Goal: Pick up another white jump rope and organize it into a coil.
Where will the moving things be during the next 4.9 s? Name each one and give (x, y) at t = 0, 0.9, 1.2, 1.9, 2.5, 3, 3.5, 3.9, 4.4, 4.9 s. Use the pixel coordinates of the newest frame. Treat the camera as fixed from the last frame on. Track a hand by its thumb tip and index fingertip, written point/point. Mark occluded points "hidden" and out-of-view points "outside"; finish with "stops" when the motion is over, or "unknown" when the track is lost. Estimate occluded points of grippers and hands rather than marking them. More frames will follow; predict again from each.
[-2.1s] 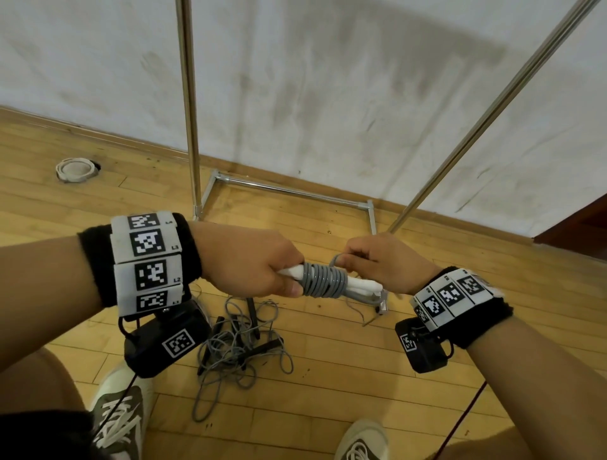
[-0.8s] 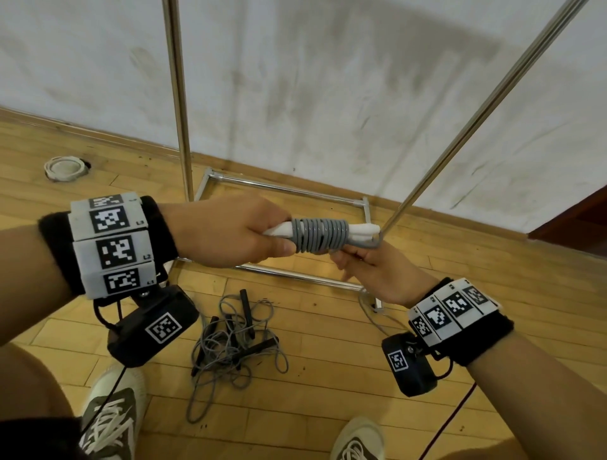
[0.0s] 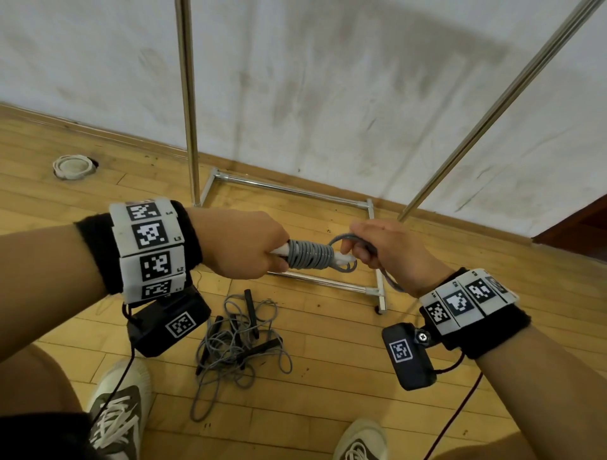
gray jump rope with white handles: (310, 255) (327, 223) (330, 256) (317, 218) (331, 213) (333, 257) (321, 276) (320, 224) (330, 213) (336, 247)
left hand: (290, 263)/(270, 264) (301, 235)/(284, 241) (303, 264)/(279, 266) (296, 232)/(277, 236) (305, 229)/(287, 234) (303, 266)/(279, 263) (297, 285)/(276, 280) (301, 238)/(282, 240) (306, 228)/(283, 233) (306, 259)/(283, 259)
right hand: (351, 219)/(342, 251) (347, 246)/(336, 246) (346, 266)/(355, 276) (367, 217)/(350, 224) (352, 232)/(337, 255) (350, 270)/(352, 274) (344, 247)/(368, 252) (363, 223)/(347, 234) (346, 230)/(336, 250) (343, 260)/(339, 264)

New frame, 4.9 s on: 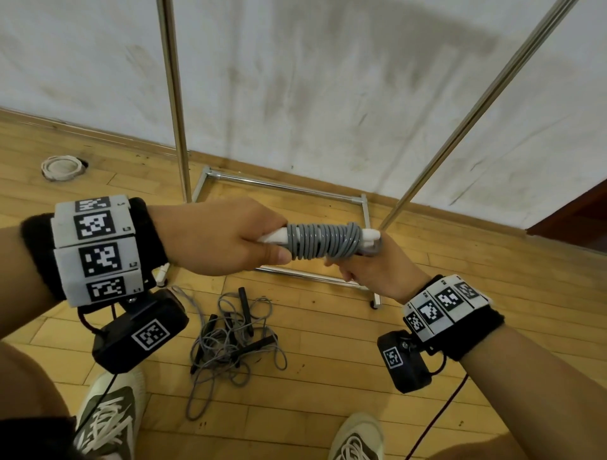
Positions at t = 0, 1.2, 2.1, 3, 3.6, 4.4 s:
gray jump rope with white handles: (322, 241) (310, 205) (310, 214) (289, 224) (292, 219) (288, 218)
left hand: (291, 253)/(268, 254) (288, 219)/(269, 226) (311, 221)/(277, 259) (311, 234)/(293, 236) (322, 230)/(313, 223) (319, 225)/(297, 216)
right hand: (331, 255)/(327, 258) (325, 227)/(309, 237) (327, 218)/(317, 204) (302, 254)/(296, 237) (343, 205)/(338, 201) (316, 221)/(325, 218)

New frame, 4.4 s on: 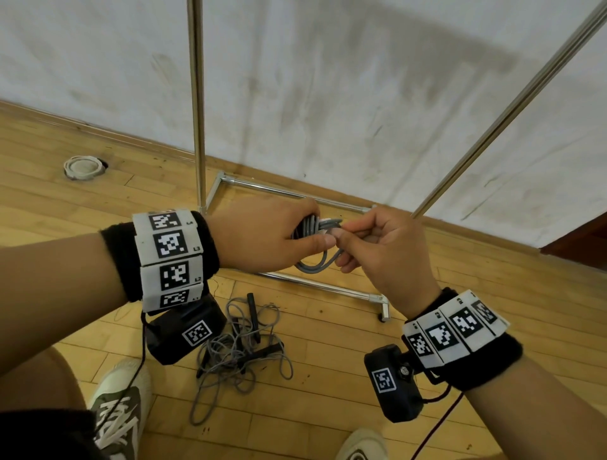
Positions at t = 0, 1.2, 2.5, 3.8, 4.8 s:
gray jump rope with white handles: (307, 229) (311, 238) (307, 235) (293, 237) (306, 142)
left hand: (339, 237)/(315, 227) (338, 238)/(323, 243) (334, 246)/(320, 234) (316, 235)/(308, 239) (351, 11)/(349, 27)
right hand: (334, 233)/(344, 231) (339, 258)/(338, 233) (352, 215)/(344, 226) (364, 190)/(358, 188) (375, 50)/(380, 34)

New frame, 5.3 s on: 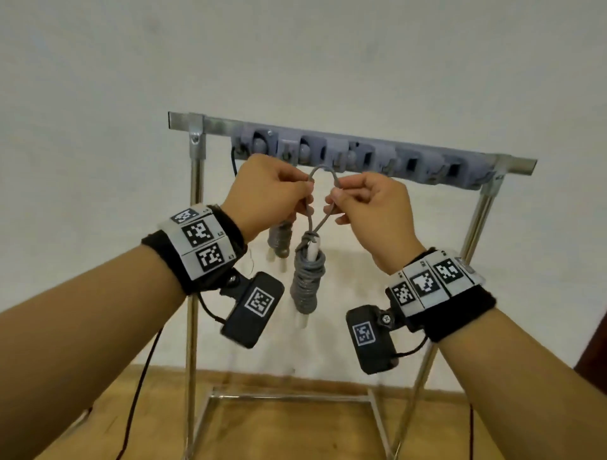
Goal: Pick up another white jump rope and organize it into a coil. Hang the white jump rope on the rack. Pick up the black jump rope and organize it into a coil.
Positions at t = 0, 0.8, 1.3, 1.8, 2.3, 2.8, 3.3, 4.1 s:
gray jump rope with white handles: (307, 275) (322, 257) (316, 265) stops
left hand: (305, 186)/(311, 192) (324, 194)/(319, 189) outside outside outside outside outside outside
right hand: (336, 191)/(336, 185) (339, 199)/(345, 183) outside/(317, 452) outside outside outside outside outside

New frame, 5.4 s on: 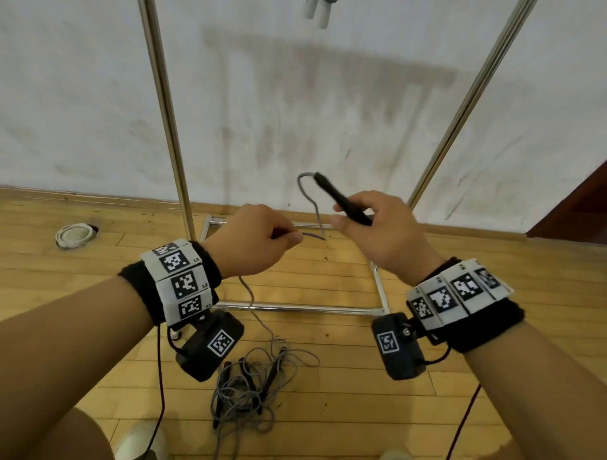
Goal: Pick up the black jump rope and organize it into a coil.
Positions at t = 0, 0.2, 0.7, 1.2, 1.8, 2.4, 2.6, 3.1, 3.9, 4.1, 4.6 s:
gray jump rope with black handles: (341, 201) (324, 210) (381, 167) (354, 209) (333, 206) (369, 197) (352, 211) (318, 212) (376, 203) (343, 215) (331, 201)
left hand: (301, 230)/(295, 244) (308, 219)/(302, 239) (267, 246)/(266, 264) (278, 237)/(279, 249) (300, 238)/(294, 259) (275, 230)/(274, 245) (295, 241)/(291, 253) (297, 239)/(297, 254) (287, 236)/(285, 254) (309, 235)/(304, 254) (290, 245)/(292, 262)
right hand: (332, 211)/(336, 210) (316, 222)/(321, 230) (364, 186)/(365, 197) (350, 225)/(347, 223) (324, 217)/(333, 227) (361, 211)/(364, 219) (345, 224)/(344, 224) (311, 223)/(318, 232) (372, 223)/(366, 218) (334, 226)/(332, 223) (322, 210)/(334, 226)

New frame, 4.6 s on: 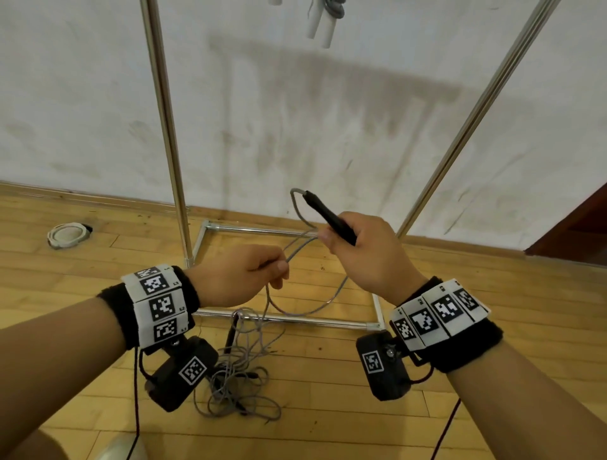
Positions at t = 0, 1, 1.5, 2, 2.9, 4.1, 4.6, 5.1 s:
gray jump rope with black handles: (329, 218) (321, 234) (369, 184) (331, 210) (381, 200) (360, 206) (302, 243) (321, 240)
left hand: (285, 262)/(286, 279) (299, 239)/(294, 255) (268, 270)/(267, 291) (289, 239)/(288, 257) (245, 270)/(239, 285) (256, 266)/(255, 271) (291, 252)/(281, 264) (271, 276)/(269, 279)
right hand: (319, 227)/(331, 244) (309, 246)/(313, 255) (351, 195)/(355, 210) (323, 222)/(323, 221) (370, 216)/(370, 217) (350, 218)/(350, 224) (292, 257)/(296, 267) (313, 249)/(323, 257)

